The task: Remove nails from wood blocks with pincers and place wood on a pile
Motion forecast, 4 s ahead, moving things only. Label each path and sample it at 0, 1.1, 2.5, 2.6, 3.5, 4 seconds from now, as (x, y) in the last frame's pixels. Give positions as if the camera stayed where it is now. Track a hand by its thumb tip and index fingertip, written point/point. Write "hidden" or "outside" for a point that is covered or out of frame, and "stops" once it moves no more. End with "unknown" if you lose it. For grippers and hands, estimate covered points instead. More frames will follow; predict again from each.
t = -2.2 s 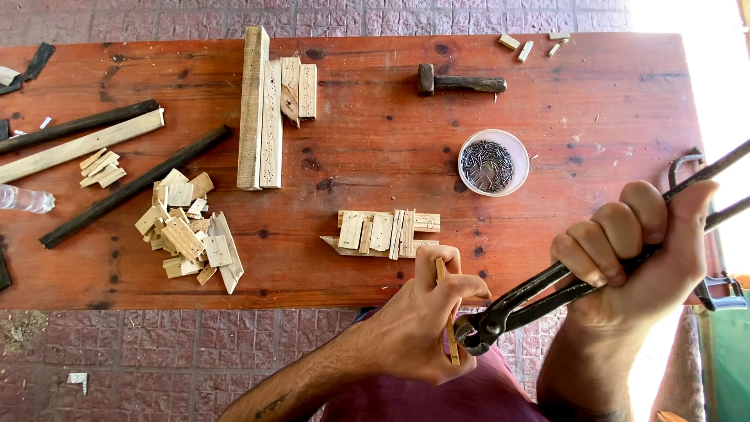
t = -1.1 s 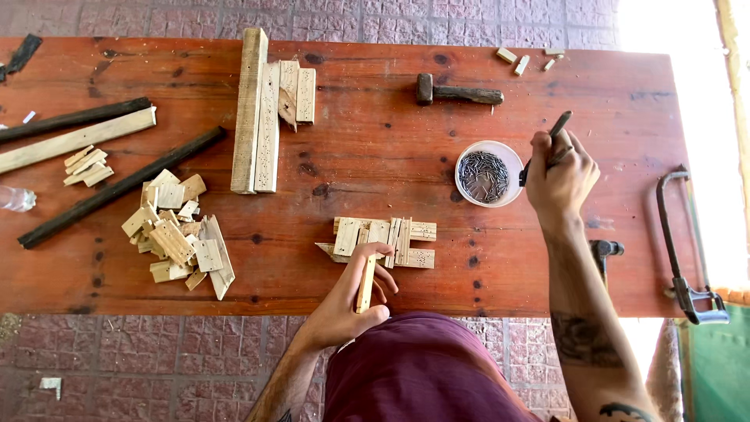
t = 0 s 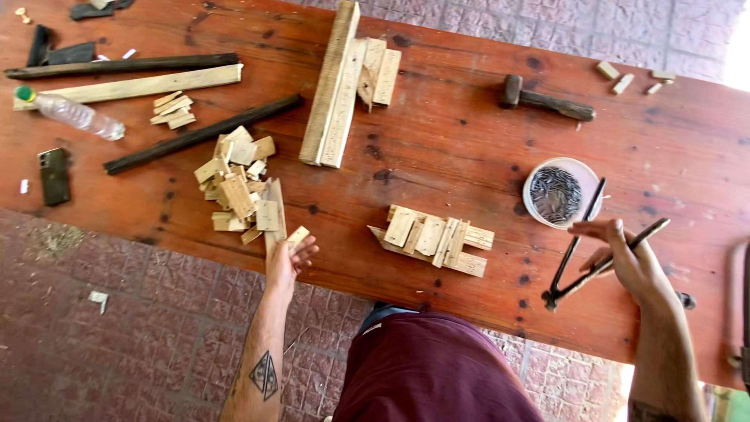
black metal pincers: (586, 258) (499, 264) (495, 216) (495, 216) (509, 216) (491, 218)
thin pale wood slat: (296, 238) (236, 162) stops
left hand: (290, 242)/(306, 233) (481, 249)/(472, 212) (450, 261)/(459, 240) (449, 262)/(459, 240) (447, 262)/(459, 240) (454, 260)/(456, 255)
right hand: (614, 221)/(579, 228) (515, 264)/(498, 245) (487, 210)/(488, 200) (490, 209)/(490, 198) (511, 190)/(501, 199) (488, 194)/(488, 215)

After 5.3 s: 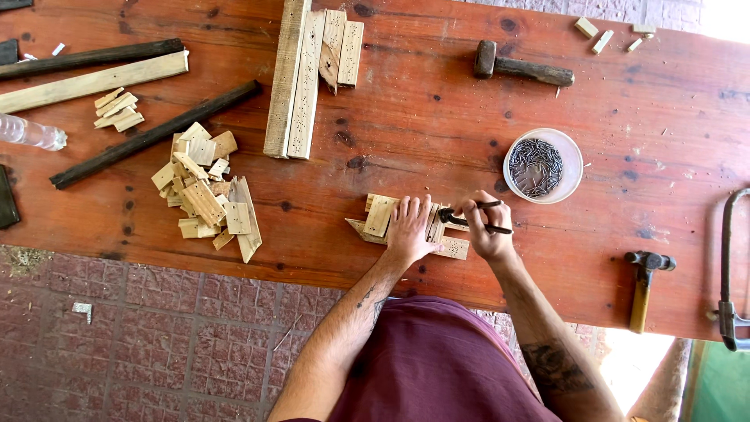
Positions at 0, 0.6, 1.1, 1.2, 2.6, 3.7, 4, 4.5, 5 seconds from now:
black metal pincers: (471, 217) (463, 175) (463, 155) (469, 149) (603, 175) (463, 233) (459, 233) (464, 239) (479, 285)
left hand: (443, 251)/(428, 197) (443, 254)/(427, 199) (444, 255)/(426, 201) (443, 253)/(427, 200) (446, 251)/(428, 197) (438, 251)/(445, 214) stops
right hand: (466, 199)/(456, 212) (461, 145)/(456, 170) (460, 119)/(455, 134) (468, 112)/(466, 124) (670, 154)/(633, 155) (463, 224)/(459, 230) (461, 220)/(457, 226) (454, 217)/(452, 235) (486, 279)/(472, 291)

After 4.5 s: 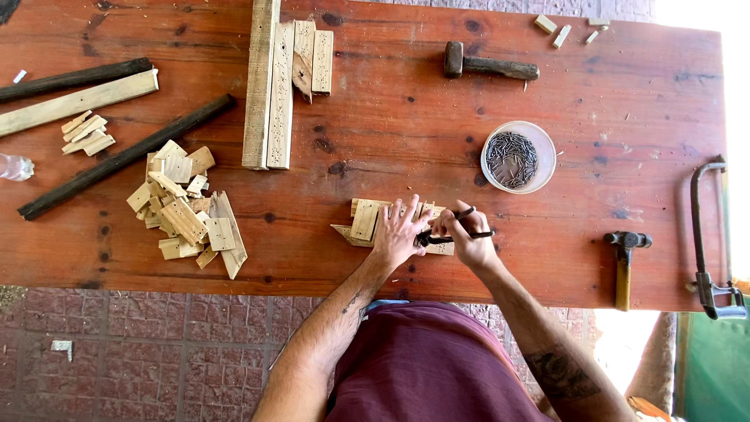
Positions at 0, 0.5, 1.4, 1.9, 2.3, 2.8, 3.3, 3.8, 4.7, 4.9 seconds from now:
black metal pincers: (451, 231) (469, 275) (453, 250) (563, 163) (573, 160) (559, 203) (525, 219) (492, 210) (441, 206) (436, 207)
narrow wood slat with nail holes: (427, 219) (427, 219) (427, 219) (427, 219) (427, 219) (427, 212) (322, 231) (177, 215) (200, 212) (200, 212)
left hand: (424, 253)/(432, 211) (423, 256)/(431, 211) (418, 253)/(420, 226) (420, 256)/(426, 227) (429, 241)/(423, 225) (422, 233)/(414, 226) (320, 233)/(320, 230) (188, 241)/(171, 233) (409, 253)/(410, 220) (409, 251)/(411, 220)
right hand: (439, 210)/(439, 228) (475, 268)/(464, 282) (427, 233)/(432, 253) (586, 130)/(568, 139) (583, 159)/(597, 130) (569, 200)/(577, 171) (539, 218)/(542, 192) (507, 206)/(506, 186) (440, 202)/(439, 182) (438, 202)/(435, 185)

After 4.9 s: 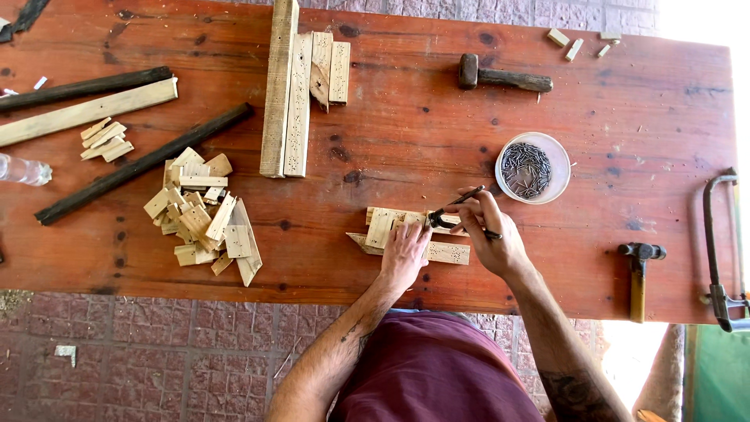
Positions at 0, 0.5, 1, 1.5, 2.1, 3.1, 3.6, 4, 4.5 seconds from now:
black metal pincers: (461, 216) (459, 218) (550, 159) (593, 162) (587, 172) (456, 251) (451, 258) (452, 270) (608, 179)
right hand: (463, 211)/(460, 194) (462, 193)/(457, 210) (577, 124)/(561, 141) (616, 148)/(614, 132) (615, 173)/(611, 144) (464, 260)/(450, 236) (443, 250)/(443, 258) (453, 263)/(448, 275) (623, 132)/(620, 154)

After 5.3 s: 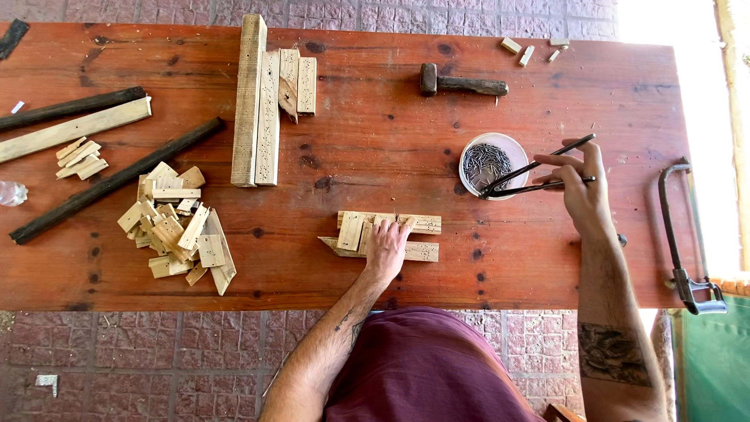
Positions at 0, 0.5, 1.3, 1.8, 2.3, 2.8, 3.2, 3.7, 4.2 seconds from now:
black metal pincers: (537, 175) (546, 168) (398, 220) (391, 213) (388, 213) (384, 202) (491, 147) (534, 161) (529, 171)
narrow pale wood strip: (407, 229) (373, 227) (220, 239) stops
left hand: (397, 241)/(409, 217) (373, 230)/(374, 227) (272, 238)/(270, 222) (382, 251)/(379, 221) (386, 253)/(377, 217) (384, 255)/(376, 223) (390, 258)/(380, 213) stops
right hand: (563, 171)/(565, 148) (573, 170)/(578, 145) (397, 221)/(397, 205) (392, 205)/(396, 197) (397, 189)/(392, 210) (385, 181)/(383, 213) (522, 95)/(506, 118) (569, 154)/(574, 140) (565, 160)/(568, 146)

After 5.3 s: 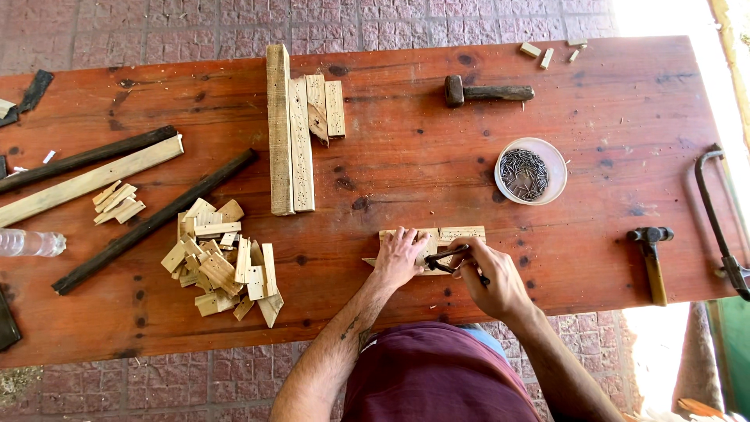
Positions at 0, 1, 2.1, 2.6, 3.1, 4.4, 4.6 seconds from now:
black metal pincers: (455, 260) (446, 271) (583, 169) (572, 174) (576, 176) (428, 239) (428, 242)
wide flat wood block: (428, 247) (428, 247) (432, 251) (354, 264) (279, 286) stops
left hand: (421, 269)/(426, 236) (420, 267)/(436, 237) (416, 260)/(446, 231) (349, 266)/(343, 244) (276, 283)/(277, 266) (413, 269)/(406, 256) (413, 270)/(408, 260)
right hand: (468, 264)/(450, 249) (433, 267)/(437, 282) (625, 131)/(607, 145) (611, 170)/(619, 153) (619, 173)/(624, 146) (444, 241)/(427, 220) (427, 230)/(431, 232)

